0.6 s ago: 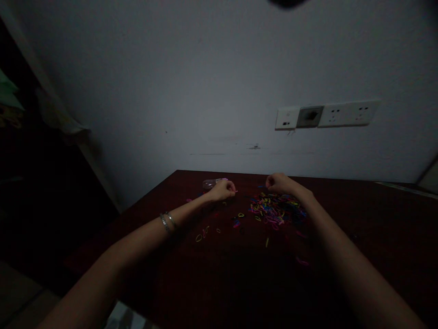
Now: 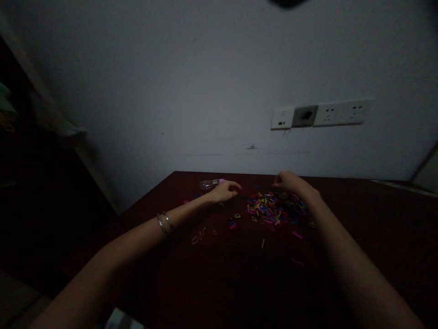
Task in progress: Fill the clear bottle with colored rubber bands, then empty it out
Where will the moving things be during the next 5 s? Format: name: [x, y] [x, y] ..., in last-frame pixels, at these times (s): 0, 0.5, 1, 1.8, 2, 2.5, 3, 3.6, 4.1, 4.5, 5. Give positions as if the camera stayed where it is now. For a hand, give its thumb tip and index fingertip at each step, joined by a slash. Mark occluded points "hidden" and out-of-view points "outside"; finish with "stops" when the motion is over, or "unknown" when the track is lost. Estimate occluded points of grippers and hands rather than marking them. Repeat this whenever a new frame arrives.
yellow rubber band loop: [195, 240] [195, 240] [195, 240] [195, 240] [195, 240] [195, 240] [193, 241] [213, 220] hidden hidden hidden
small bunch of pink and blue rubber bands: [233, 223] [233, 223] [231, 225] [243, 214] [268, 186] hidden hidden hidden hidden hidden hidden
left hand: [236, 193]/[241, 190] [188, 239]/[208, 221] [195, 246]/[211, 233] [216, 215]/[220, 216] [242, 193]/[247, 190] [226, 201]/[232, 200] [185, 247]/[196, 240] [207, 222]/[210, 223] [232, 190]/[237, 185] [196, 197]/[200, 195] [200, 201]/[205, 198]
right hand: [274, 186]/[276, 189] [241, 220]/[234, 212] [237, 236]/[229, 227] [249, 217]/[245, 216] [272, 189]/[267, 188] [264, 202]/[255, 201] [217, 235]/[210, 231] [245, 214]/[238, 213] [266, 196]/[260, 194] [230, 198]/[222, 195] [217, 197]/[212, 194]

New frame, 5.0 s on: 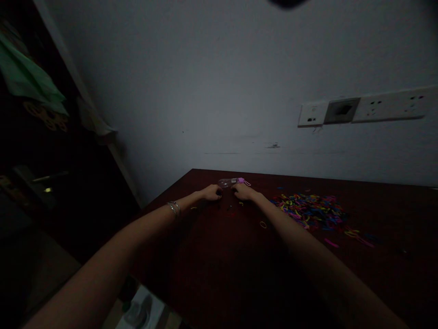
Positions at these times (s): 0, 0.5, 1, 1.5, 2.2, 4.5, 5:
pile of colored rubber bands: [309, 211] [309, 211] [309, 211] [309, 211] [308, 211] [320, 214] [320, 214]
left hand: [219, 198]/[223, 195] [221, 198]/[224, 197] [220, 198]/[222, 199] [244, 193]/[246, 194] [304, 209]/[295, 197] [190, 211]/[196, 209] [194, 209]/[195, 210]
right hand: [236, 195]/[231, 192] [232, 197]/[231, 194] [241, 205]/[236, 202] [269, 193]/[263, 193] [311, 203]/[308, 197] [239, 216]/[228, 208] [236, 213]/[230, 214]

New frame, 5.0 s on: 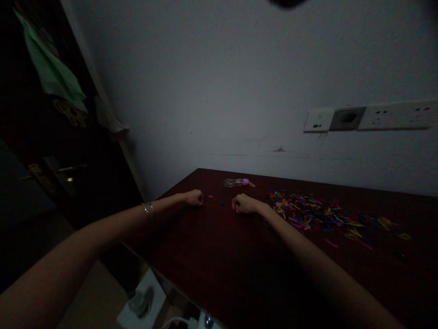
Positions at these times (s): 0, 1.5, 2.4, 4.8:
left hand: [200, 205]/[200, 206] [238, 189]/[239, 188] [293, 250]/[298, 246] [239, 200]/[240, 199]
right hand: [240, 211]/[234, 211] [264, 195]/[258, 196] [336, 268]/[324, 265] [352, 229]/[345, 233]

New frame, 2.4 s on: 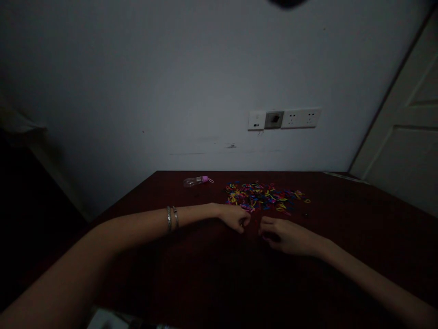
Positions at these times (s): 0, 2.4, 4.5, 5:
clear bottle with pink cap: [196, 181] [196, 181] [222, 174] [224, 167]
left hand: [242, 234]/[246, 230] [200, 199]/[201, 198] [225, 176]/[219, 177] [228, 171]/[223, 169]
right hand: [270, 239]/[263, 239] [280, 205]/[276, 209] [312, 200]/[306, 198] [313, 201]/[305, 198]

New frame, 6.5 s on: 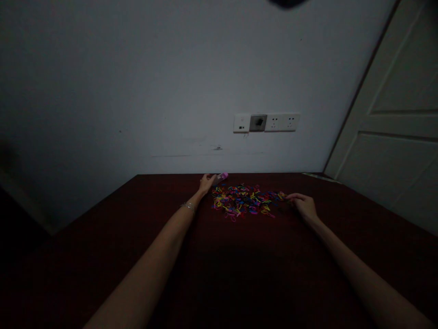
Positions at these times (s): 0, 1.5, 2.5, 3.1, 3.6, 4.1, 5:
clear bottle with pink cap: [220, 179] [210, 165] [217, 168] [220, 168] stops
left hand: [215, 176]/[211, 175] [211, 174]/[207, 172] [223, 179]/[218, 176] [223, 182]/[218, 177] [210, 180]/[209, 177] [207, 187]/[211, 185] [205, 192]/[211, 189]
right hand: [293, 201]/[287, 199] [291, 201]/[285, 199] [290, 201]/[284, 198] [290, 201]/[284, 198] [289, 201]/[283, 198] [288, 203]/[281, 201] [283, 206]/[277, 206]

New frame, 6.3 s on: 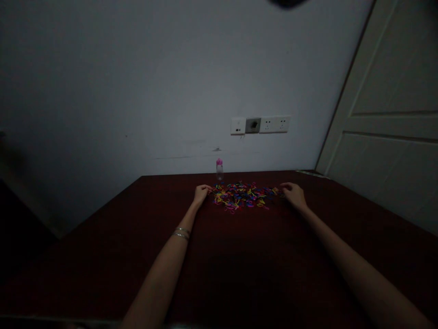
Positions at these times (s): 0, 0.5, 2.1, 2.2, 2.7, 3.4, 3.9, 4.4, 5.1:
left hand: [208, 190]/[213, 190] [207, 191]/[213, 190] [215, 192]/[217, 190] [212, 191]/[214, 189] [218, 196]/[218, 197] [219, 191]/[221, 191] [200, 191]/[199, 187] [199, 194]/[200, 189] [198, 195]/[199, 190]
right hand: [283, 189]/[279, 187] [270, 191]/[270, 191] [263, 192]/[262, 190] [259, 190]/[257, 188] [252, 194]/[251, 192] [255, 183]/[251, 177] [278, 196]/[274, 192] stops

